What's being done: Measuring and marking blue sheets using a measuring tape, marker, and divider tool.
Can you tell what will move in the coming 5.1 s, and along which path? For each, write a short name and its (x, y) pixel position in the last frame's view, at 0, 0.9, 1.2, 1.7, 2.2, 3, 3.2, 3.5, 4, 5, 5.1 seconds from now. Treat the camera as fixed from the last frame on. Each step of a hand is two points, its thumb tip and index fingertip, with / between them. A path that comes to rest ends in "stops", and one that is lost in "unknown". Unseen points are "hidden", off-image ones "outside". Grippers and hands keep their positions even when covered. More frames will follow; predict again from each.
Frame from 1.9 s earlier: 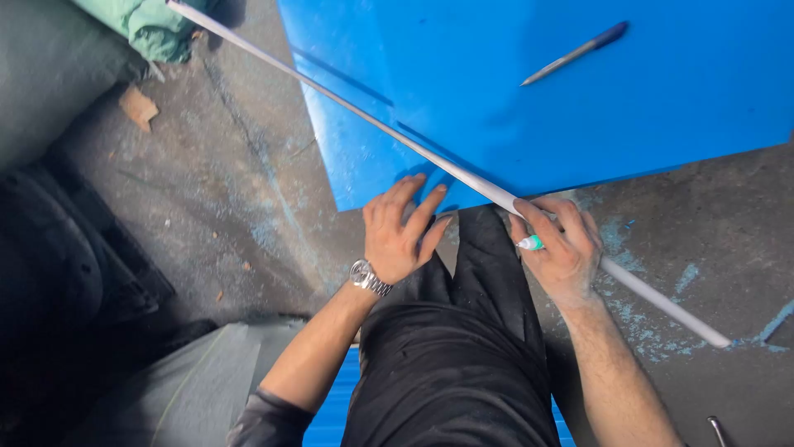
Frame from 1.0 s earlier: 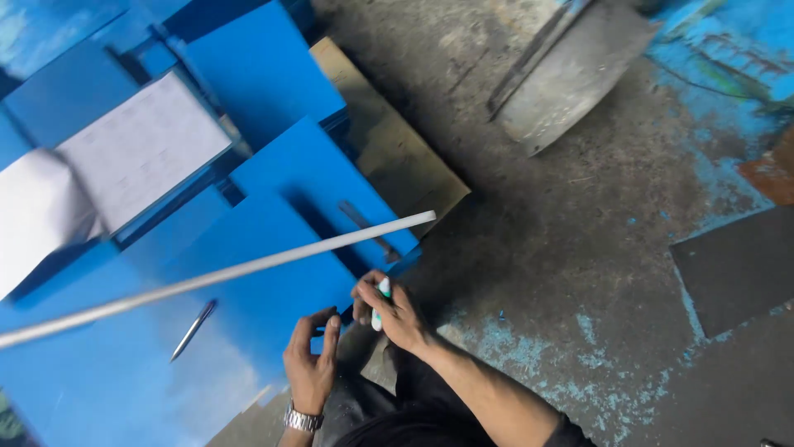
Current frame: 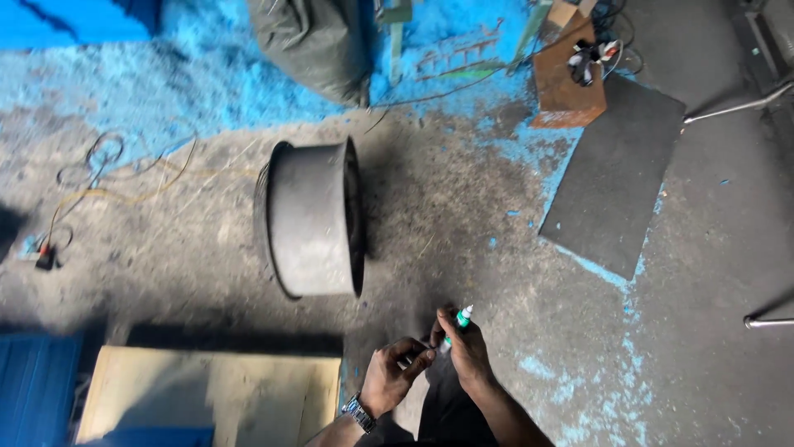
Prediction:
green and white correction pen: (458, 327) (513, 52) outside outside outside (496, 49) (490, 136) (521, 310) outside outside outside
narrow blue plastic bar: hidden outside outside outside outside (476, 101) (525, 229) outside outside outside outside
left hand: (432, 358)/(425, 361) (390, 153)/(392, 158) (434, 22)/(430, 31) outside outside (346, 335)/(335, 308) (492, 432)/(458, 420) outside outside outside outside
right hand: (442, 314)/(433, 326) (500, 51)/(499, 64) outside outside outside (508, 55)/(521, 93) (510, 142)/(529, 166) (537, 321)/(568, 324) outside outside outside

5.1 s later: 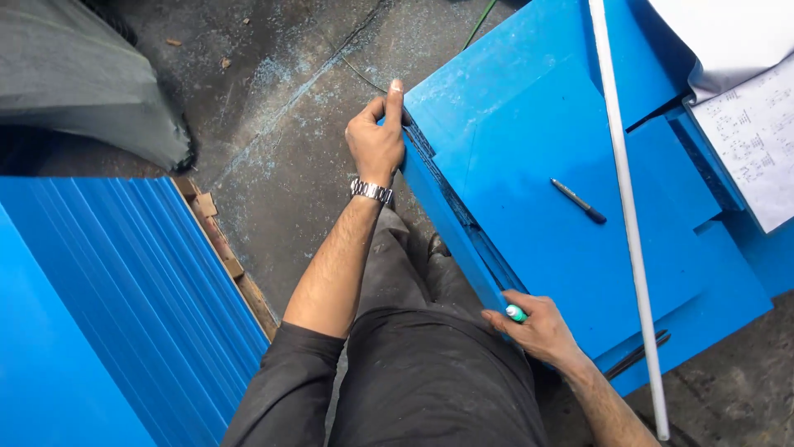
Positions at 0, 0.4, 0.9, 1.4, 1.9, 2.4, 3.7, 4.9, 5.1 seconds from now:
green and white correction pen: (515, 313) (454, 281) (434, 235) (434, 218) (436, 216) (440, 214) stops
narrow blue plastic bar: (448, 226) (455, 157) (473, 112) (484, 89) (500, 73) (503, 67) (518, 76) stops
left hand: (398, 87)/(404, 123) (470, 41)/(458, 60) (463, 120)/(462, 99) (463, 113)/(456, 98) (469, 108)/(480, 65) (459, 145)/(481, 70) (459, 154)/(483, 75) stops
right hand: (485, 320)/(497, 310) (443, 274)/(459, 262) (428, 236)/(454, 210) (430, 204)/(455, 195) (434, 196)/(459, 193) (438, 195)/(465, 192) stops

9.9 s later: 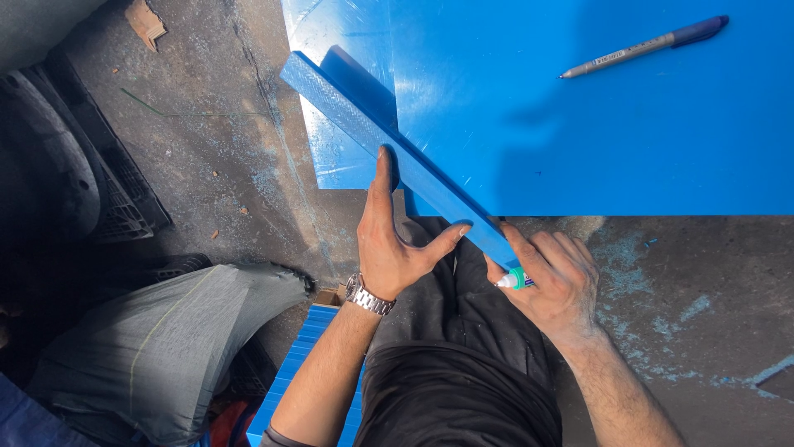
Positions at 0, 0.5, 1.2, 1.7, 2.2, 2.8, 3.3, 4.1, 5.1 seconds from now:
green and white correction pen: (515, 279) (516, 277) (514, 275) (516, 270) (580, 244) (565, 206) (483, 153) (443, 133) (447, 131)
right hand: (491, 258)/(506, 227) (491, 259)/(506, 227) (488, 255)/(505, 224) (485, 254)/(504, 225) (567, 249)/(551, 209) (574, 200)/(585, 190) (471, 165)/(480, 141) (429, 140)/(436, 118) (434, 136)/(440, 119)

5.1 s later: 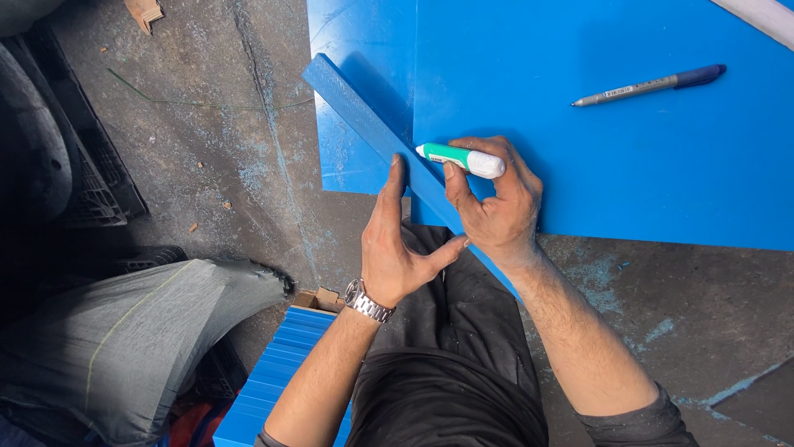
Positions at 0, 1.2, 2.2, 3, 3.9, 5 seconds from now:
green and white correction pen: (460, 159) (459, 160) (456, 162) (454, 161) (459, 154) (498, 151)
right hand: (447, 163)/(454, 147) (448, 162)/(453, 148) (445, 162)/(449, 150) (442, 162)/(445, 150) (445, 155)/(454, 140) (488, 162)/(492, 143)

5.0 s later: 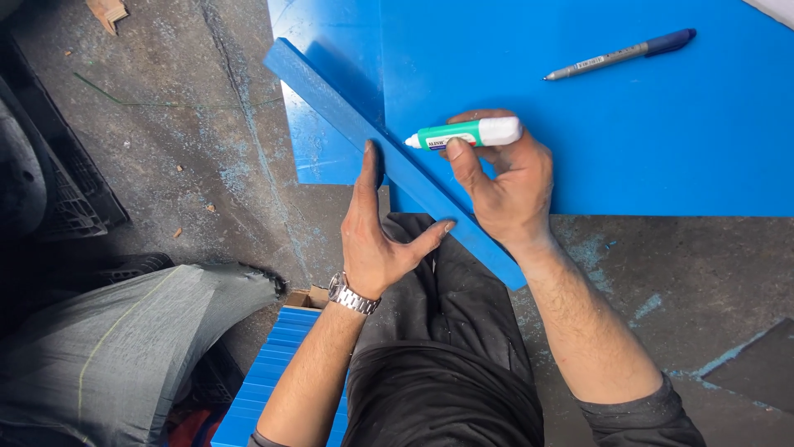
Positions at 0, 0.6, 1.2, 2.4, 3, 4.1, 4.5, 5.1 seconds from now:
green and white correction pen: (464, 134) (435, 137) (444, 148) (452, 162) (494, 201) (526, 309) (552, 325) (690, 320)
narrow blue plastic bar: (393, 163) (397, 163) (398, 164) (398, 163) (397, 162) (416, 246) (450, 268) (704, 206)
left hand: (452, 227)/(369, 149) (455, 227)/(374, 149) (455, 227)/(374, 149) (454, 225)/(374, 147) (457, 224)/(373, 146) (405, 250)/(372, 235) (423, 267)/(409, 256) (448, 241)/(440, 240)
right hand: (454, 145)/(458, 125) (422, 139)/(427, 125) (432, 149)/(435, 142) (439, 162)/(445, 154) (481, 202)/(489, 194) (505, 309)/(517, 291) (532, 333)/(548, 313) (654, 309)/(675, 296)

